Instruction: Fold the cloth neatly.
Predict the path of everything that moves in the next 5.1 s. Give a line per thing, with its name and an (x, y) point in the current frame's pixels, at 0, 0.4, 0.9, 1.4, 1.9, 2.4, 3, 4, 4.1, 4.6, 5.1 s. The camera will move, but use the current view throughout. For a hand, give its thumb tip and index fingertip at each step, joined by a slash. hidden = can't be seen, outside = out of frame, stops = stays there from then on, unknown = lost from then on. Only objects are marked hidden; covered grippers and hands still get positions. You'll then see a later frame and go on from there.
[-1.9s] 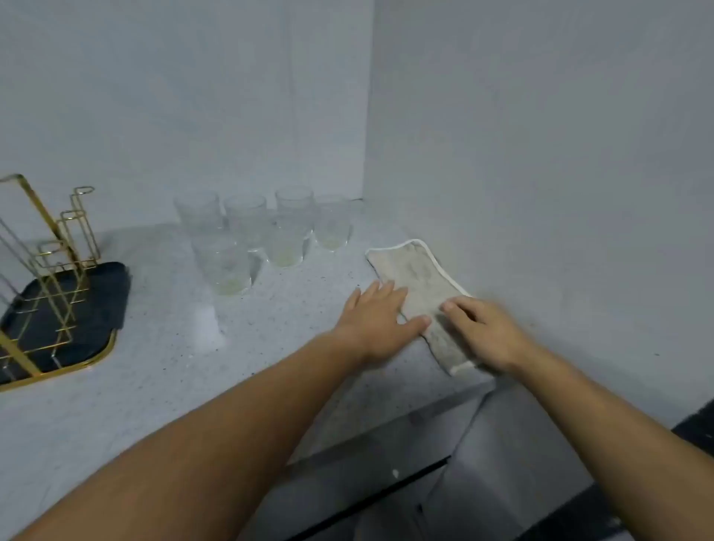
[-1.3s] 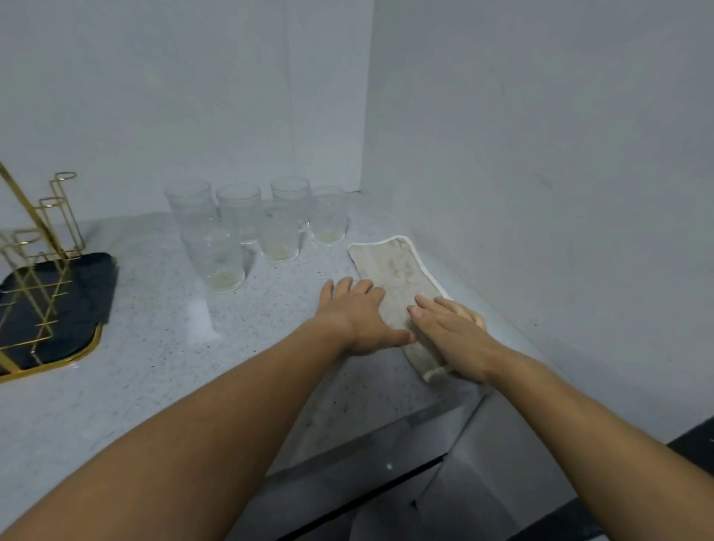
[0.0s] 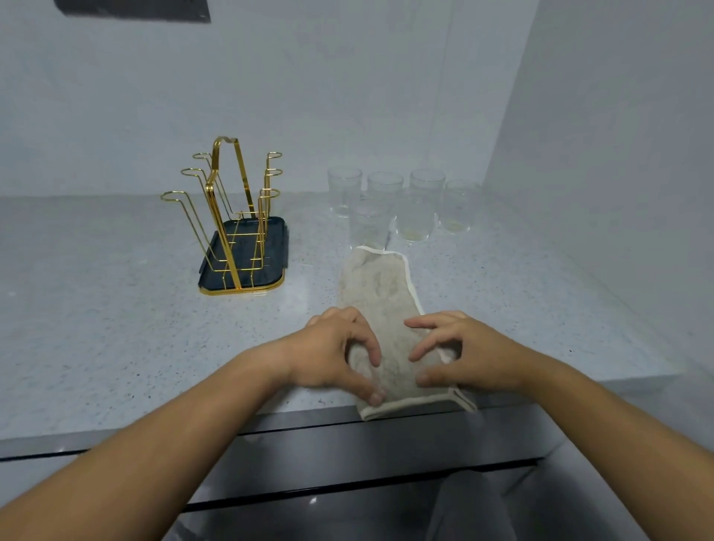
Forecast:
grey cloth with white trim: (393, 332) (391, 331) (385, 301) (386, 302) (379, 295) (381, 291) (391, 309) (450, 305) (466, 303) (460, 294) (448, 284)
left hand: (385, 399)/(381, 366) (382, 400)/(381, 370) (379, 321)/(376, 321) (374, 261)/(377, 277) (370, 269)/(358, 272) (349, 252)/(342, 264) (361, 268)/(348, 281) (424, 287)/(408, 283) (452, 297)/(439, 286) (449, 330)/(457, 316) (396, 255)/(372, 247)
right hand: (412, 381)/(405, 358) (413, 394)/(409, 369) (404, 351)/(406, 333) (401, 283)/(400, 283) (383, 296)/(381, 263) (388, 258)/(403, 269) (382, 263)/(405, 263) (451, 277)/(462, 258) (464, 277)/(477, 255) (464, 318)/(470, 316) (452, 304)/(455, 309)

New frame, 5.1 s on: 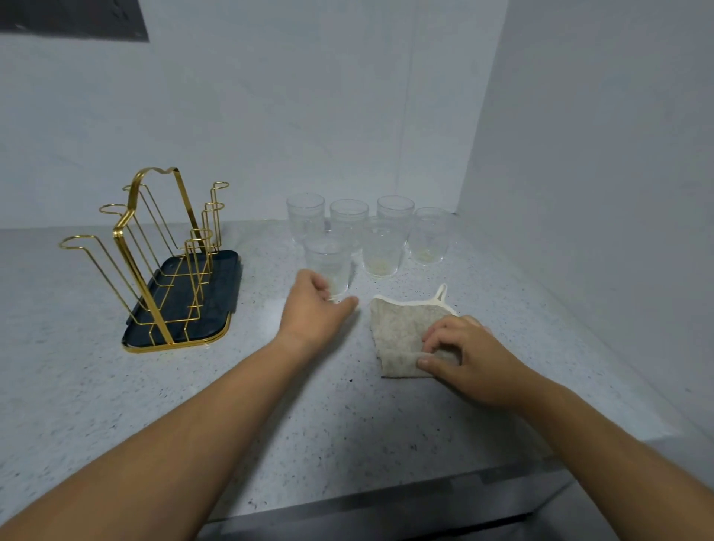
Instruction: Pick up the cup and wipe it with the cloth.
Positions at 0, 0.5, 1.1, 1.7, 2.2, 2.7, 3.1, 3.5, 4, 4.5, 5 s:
grey cloth with white trim: (413, 335) (395, 323) (361, 279) (351, 280) (335, 299) (319, 312) (320, 309) (324, 310) (327, 311) (335, 311) (334, 312)
clear textured glass cup: (328, 267) (329, 266) (317, 285) (314, 301) (294, 289) (290, 289) (294, 282) (293, 284) (298, 284) (307, 283) (299, 281)
left hand: (357, 299)/(330, 289) (352, 275)/(317, 250) (331, 275)/(331, 259) (315, 279)/(333, 276) (318, 264)/(311, 265) (303, 263)/(297, 269) (289, 242)/(313, 260) (303, 249)/(299, 263) (307, 249)/(298, 272) (319, 261)/(312, 266) (313, 254)/(303, 268)
right hand: (417, 361)/(422, 363) (392, 350)/(399, 351) (350, 245)/(342, 237) (346, 256)/(335, 241) (328, 287)/(315, 271) (307, 299)/(310, 268) (308, 289)/(313, 256) (311, 299)/(326, 256) (314, 299)/(318, 266) (322, 305)/(323, 269) (324, 296)/(313, 279)

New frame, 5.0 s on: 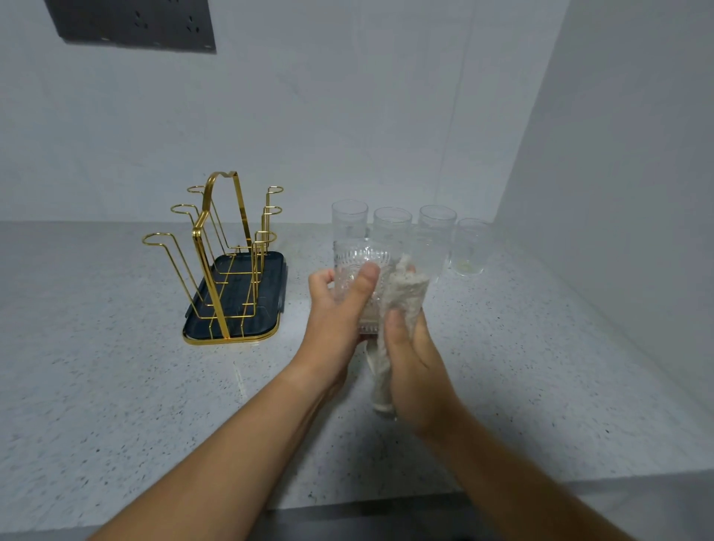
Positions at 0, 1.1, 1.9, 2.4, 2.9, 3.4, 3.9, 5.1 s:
grey cloth with white trim: (395, 318) (418, 299) (419, 295) (420, 309) (430, 265) (403, 305) (400, 330) (390, 332)
clear textured glass cup: (361, 287) (377, 307) (381, 304) (384, 312) (393, 317) (371, 316) (384, 329) (383, 331)
left hand: (381, 261)/(360, 273) (388, 277)/(380, 278) (382, 276)/(398, 282) (393, 292)/(401, 292) (405, 327)/(394, 294) (375, 293)/(384, 292) (392, 294)/(408, 308) (384, 288)/(391, 313)
right hand: (389, 302)/(372, 285) (417, 273)/(385, 274) (423, 265)/(394, 260) (423, 287)/(400, 281) (427, 240)/(429, 244) (397, 325)/(386, 298) (395, 373)/(372, 349) (366, 369)/(380, 385)

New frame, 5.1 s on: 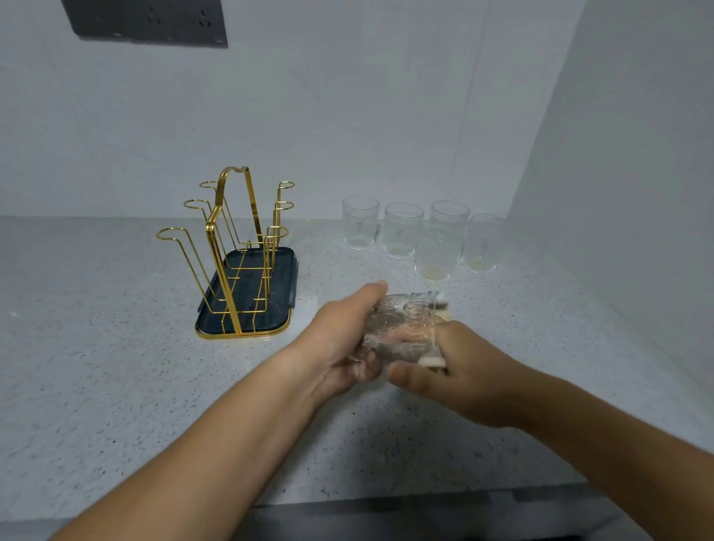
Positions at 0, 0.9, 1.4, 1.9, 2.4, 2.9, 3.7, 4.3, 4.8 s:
grey cloth with white trim: (404, 328) (421, 341) (397, 338) (411, 331) (420, 332) (412, 337) (413, 340) (412, 336) (465, 297)
clear textured glass cup: (395, 327) (392, 319) (380, 328) (382, 316) (396, 320) (396, 325) (385, 321) (389, 327) (372, 320)
left hand: (397, 283)/(403, 309) (399, 290)/(386, 290) (378, 285)/(398, 320) (378, 279)/(371, 287) (396, 284)/(394, 298) (393, 280)/(400, 308) (390, 286)/(378, 294) (391, 293)/(412, 314) (364, 289)/(377, 308)
right hand: (380, 365)/(393, 382) (415, 290)/(373, 315) (386, 359)/(383, 347) (406, 286)/(383, 322) (419, 283)/(396, 329) (408, 304)/(402, 347) (411, 284)/(386, 336) (406, 304)/(424, 345) (485, 258)/(455, 284)

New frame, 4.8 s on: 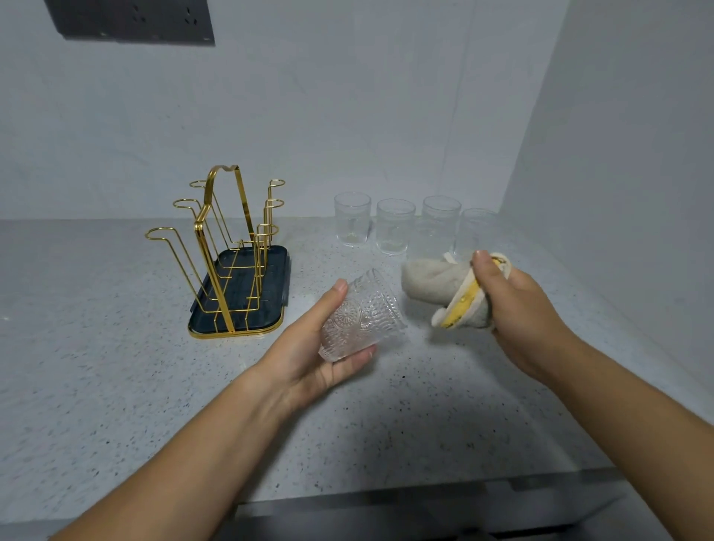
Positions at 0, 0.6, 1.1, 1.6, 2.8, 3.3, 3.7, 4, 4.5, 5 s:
grey cloth with white trim: (454, 291) (428, 318) (412, 316) (406, 327) (424, 336) (423, 337) (428, 336) (420, 340) stops
clear textured glass cup: (363, 316) (364, 307) (357, 303) (368, 297) (383, 297) (383, 297) (389, 297) (382, 313) stops
left hand: (353, 285)/(368, 304) (366, 279)/(356, 287) (362, 266)/(354, 281) (368, 276)/(352, 283) (395, 279)/(367, 271) (388, 271)/(367, 274) (402, 291)/(378, 278) (370, 277)/(401, 330) (370, 283)/(402, 335) (366, 277)/(398, 333)
right hand: (473, 252)/(445, 279) (462, 266)/(424, 301) (415, 306)/(392, 274) (411, 294)/(392, 298) (429, 292)/(406, 305) (428, 288)/(403, 300) (431, 291)/(409, 307) (410, 330)/(407, 329) (410, 325)/(406, 322) (411, 322)/(405, 315)

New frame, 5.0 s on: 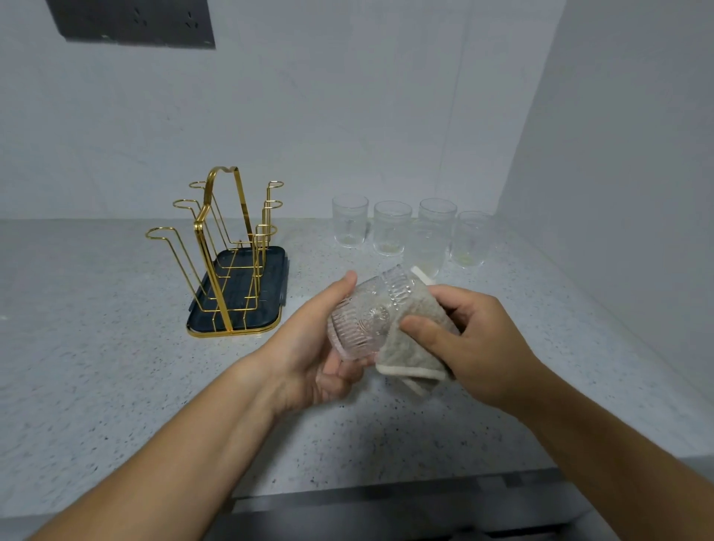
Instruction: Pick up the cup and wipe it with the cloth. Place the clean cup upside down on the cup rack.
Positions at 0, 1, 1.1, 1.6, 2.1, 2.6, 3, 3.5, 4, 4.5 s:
grey cloth with white trim: (415, 338) (458, 302) (449, 302) (402, 315) (402, 333) (412, 322) (414, 330) (412, 348) (455, 309) (450, 356)
clear textured glass cup: (375, 312) (358, 290) (354, 286) (352, 268) (360, 276) (368, 280) (362, 282) (372, 289) (364, 305) (349, 317)
left hand: (362, 277)/(393, 332) (356, 289)/(375, 289) (360, 291)/(370, 282) (387, 262)/(370, 250) (394, 281)/(373, 255) (413, 297)/(376, 259) (411, 295)/(371, 260) (412, 311)/(379, 274) (393, 300)/(377, 274) (375, 307)/(366, 290)
right hand: (405, 321)/(400, 314) (478, 272)/(453, 272) (472, 274)/(444, 272) (433, 281)/(396, 268) (407, 294)/(395, 272) (433, 283)/(399, 277) (439, 286)/(405, 286) (439, 299)/(402, 306) (451, 302)/(440, 289) (406, 337)/(400, 325)

